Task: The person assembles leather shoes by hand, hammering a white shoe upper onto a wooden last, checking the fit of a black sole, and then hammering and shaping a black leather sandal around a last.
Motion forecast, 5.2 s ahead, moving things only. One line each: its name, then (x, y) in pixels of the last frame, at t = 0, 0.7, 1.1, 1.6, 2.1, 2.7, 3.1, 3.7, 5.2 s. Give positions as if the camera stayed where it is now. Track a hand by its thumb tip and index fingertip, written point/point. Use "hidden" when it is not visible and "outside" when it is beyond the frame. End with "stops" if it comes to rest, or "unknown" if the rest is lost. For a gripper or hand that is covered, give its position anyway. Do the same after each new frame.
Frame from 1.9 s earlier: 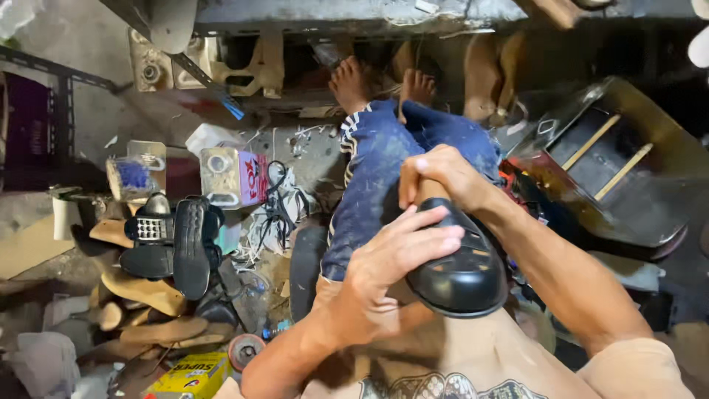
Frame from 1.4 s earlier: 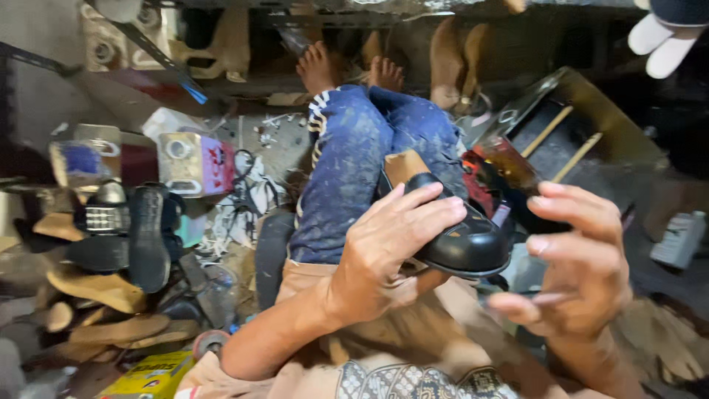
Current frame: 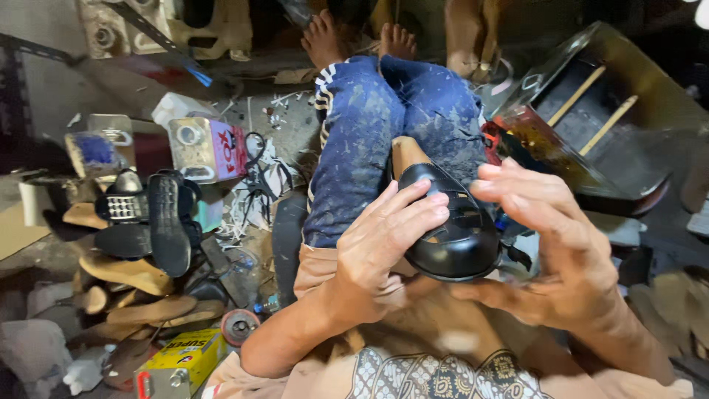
black leather sandal with sole on wooden last: (443, 216) (439, 214) (440, 219) (436, 223) (438, 219) (440, 219) (410, 212) (419, 175) (426, 160)
left hand: (443, 277)/(443, 219) (440, 271)/(433, 217) (440, 297)/(436, 223) (465, 315)/(445, 249) (450, 298)/(441, 232) (459, 294)/(447, 239) (371, 296)/(343, 230) (411, 241)/(390, 197) (416, 239)/(394, 203)
right hand: (461, 300)/(505, 209) (452, 287)/(491, 262) (464, 297)/(514, 211) (500, 276)/(511, 204) (459, 291)/(508, 226) (467, 289)/(510, 208) (549, 184)/(532, 128) (443, 240)/(457, 206) (416, 199)/(459, 88)

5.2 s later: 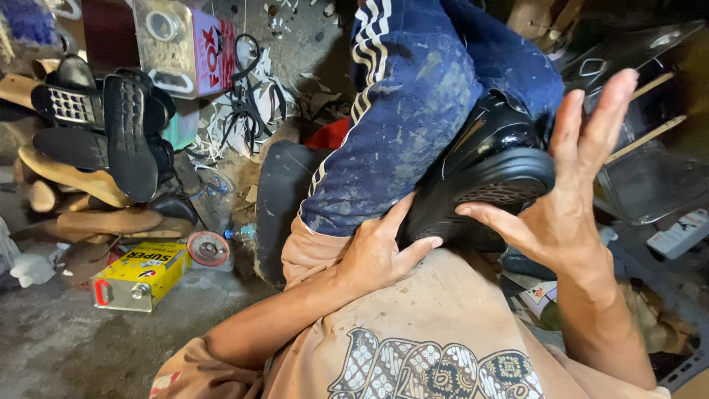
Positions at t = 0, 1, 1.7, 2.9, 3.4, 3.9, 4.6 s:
black leather sandal with sole on wooden last: (479, 166) (466, 196) (479, 186) (488, 153) (471, 231) (442, 312) (489, 152)
left hand: (434, 246)/(417, 194) (438, 269)/(452, 245) (475, 244)/(462, 204) (491, 188)/(477, 159) (468, 286)/(494, 168) (447, 393)/(455, 305) (408, 205)/(400, 136)
right hand: (454, 212)/(575, 103) (469, 274)/(480, 270) (478, 244)/(502, 205) (489, 209)/(522, 179) (479, 290)/(529, 193) (451, 338)/(513, 239) (535, 192)/(620, 117)

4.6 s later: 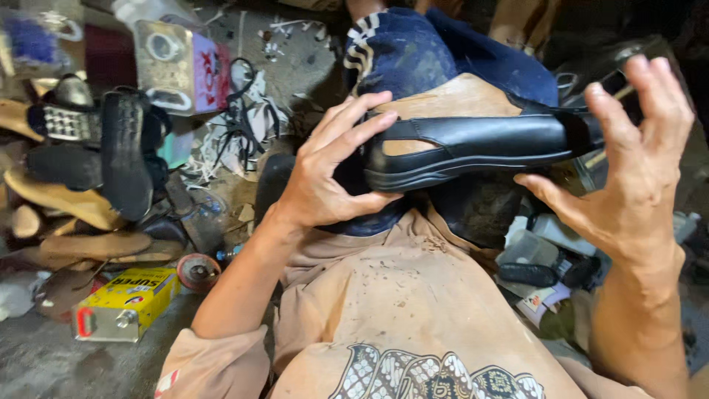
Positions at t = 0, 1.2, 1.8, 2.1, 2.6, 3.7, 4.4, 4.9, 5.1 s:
black leather sandal with sole on wooden last: (476, 135) (480, 133) (491, 145) (495, 147) (487, 174) (461, 176) (452, 165) (437, 148) (436, 154)
left hand: (403, 192)/(392, 122) (531, 179)/(543, 110) (530, 185)/(546, 127) (519, 194)/(544, 135) (456, 250)/(434, 186) (419, 252)/(400, 199) (395, 240)/(378, 192) (366, 220)/(343, 176) (388, 215)/(379, 169)
right hand: (521, 175)/(590, 95) (539, 168)/(584, 145) (538, 193)/(592, 90) (542, 202)/(601, 93) (482, 217)/(545, 143) (451, 250)/(480, 220) (443, 244)/(534, 128) (512, 188)/(567, 121) (466, 195)/(503, 146)

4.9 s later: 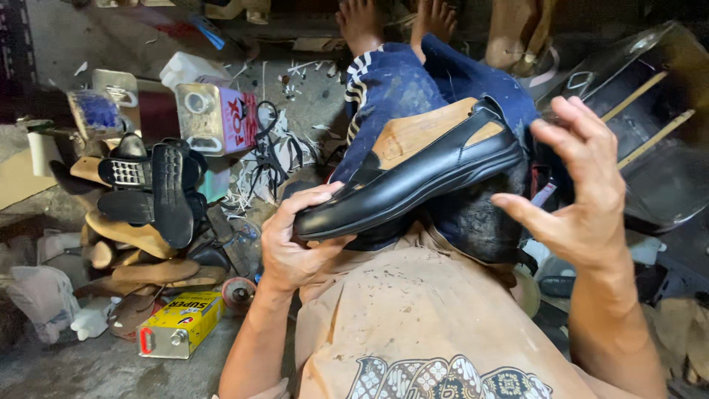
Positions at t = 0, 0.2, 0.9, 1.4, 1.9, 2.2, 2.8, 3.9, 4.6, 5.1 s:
black leather sandal with sole on wooden last: (415, 168) (412, 175) (420, 168) (417, 168) (420, 167) (422, 166) (422, 165) (442, 157) (426, 163) (420, 172)
left hand: (355, 241)/(329, 202) (376, 235)/(360, 193) (400, 224)/(400, 173) (422, 217)/(402, 172) (426, 213)/(404, 169) (424, 212)/(402, 171) (431, 210)/(404, 173) (430, 209)/(404, 176) (429, 210)/(403, 178) (432, 206)/(394, 186)
right hand: (495, 201)/(537, 132) (446, 211)/(472, 162) (428, 202)/(439, 213) (433, 205)/(430, 156) (434, 204)/(462, 195) (433, 202)/(456, 191) (438, 193)/(455, 195) (525, 188)/(562, 123) (451, 202)/(479, 188) (440, 201)/(456, 114)

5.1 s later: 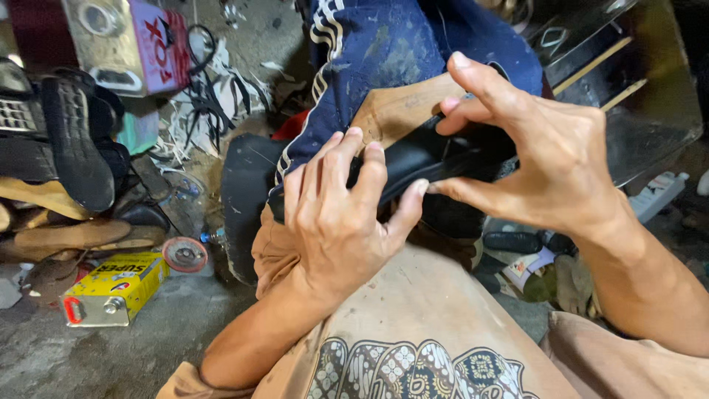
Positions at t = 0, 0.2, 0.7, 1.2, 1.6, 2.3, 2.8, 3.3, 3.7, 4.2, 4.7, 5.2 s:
black leather sandal with sole on wooden last: (410, 144) (414, 140) (431, 136) (423, 141) (418, 144) (451, 185) (424, 155) (419, 121) (417, 175) (408, 101) (404, 98) (412, 90)
metal cobbler's hammer: hidden hidden hidden hidden hidden hidden hidden hidden hidden outside (604, 16) (549, 229)
left hand: (422, 186)/(377, 158) (424, 189)/(380, 158) (424, 191)/(381, 155) (425, 196)/(386, 156) (414, 198)/(371, 162) (459, 184)/(430, 128) (443, 137)/(429, 92) (441, 129)/(417, 100) (404, 198)/(411, 118) (393, 123)/(367, 80) (382, 100)/(384, 74) (425, 68)/(356, 98)
right hand: (428, 177)/(468, 74) (447, 192)/(490, 100) (498, 184)/(553, 127) (485, 176)/(522, 160) (478, 198)/(497, 50) (700, 116)/(663, 2) (689, 54)/outside outside (634, 18)/outside outside unknown

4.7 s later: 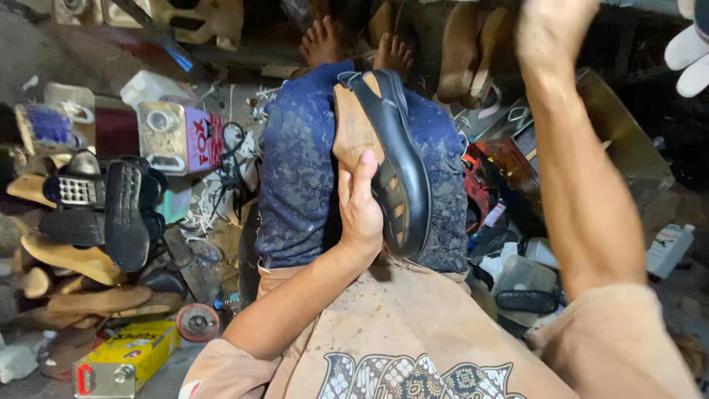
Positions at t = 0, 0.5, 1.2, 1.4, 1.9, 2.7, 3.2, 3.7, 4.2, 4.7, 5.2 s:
metal cobbler's hammer: (517, 100) (513, 259) (511, 262) (510, 264) (521, 253) (515, 238) (516, 269) (506, 237) (507, 265) (501, 235) (513, 266)
left hand: (366, 161)/(369, 145) (390, 136)/(350, 164) (379, 144)/(363, 136) (379, 144)/(344, 128) (376, 151)/(341, 134) (378, 159)/(329, 140) (380, 165)/(338, 143) (380, 169)/(334, 147) (377, 175)/(342, 148) (380, 176)/(335, 153) (381, 178)/(370, 161)

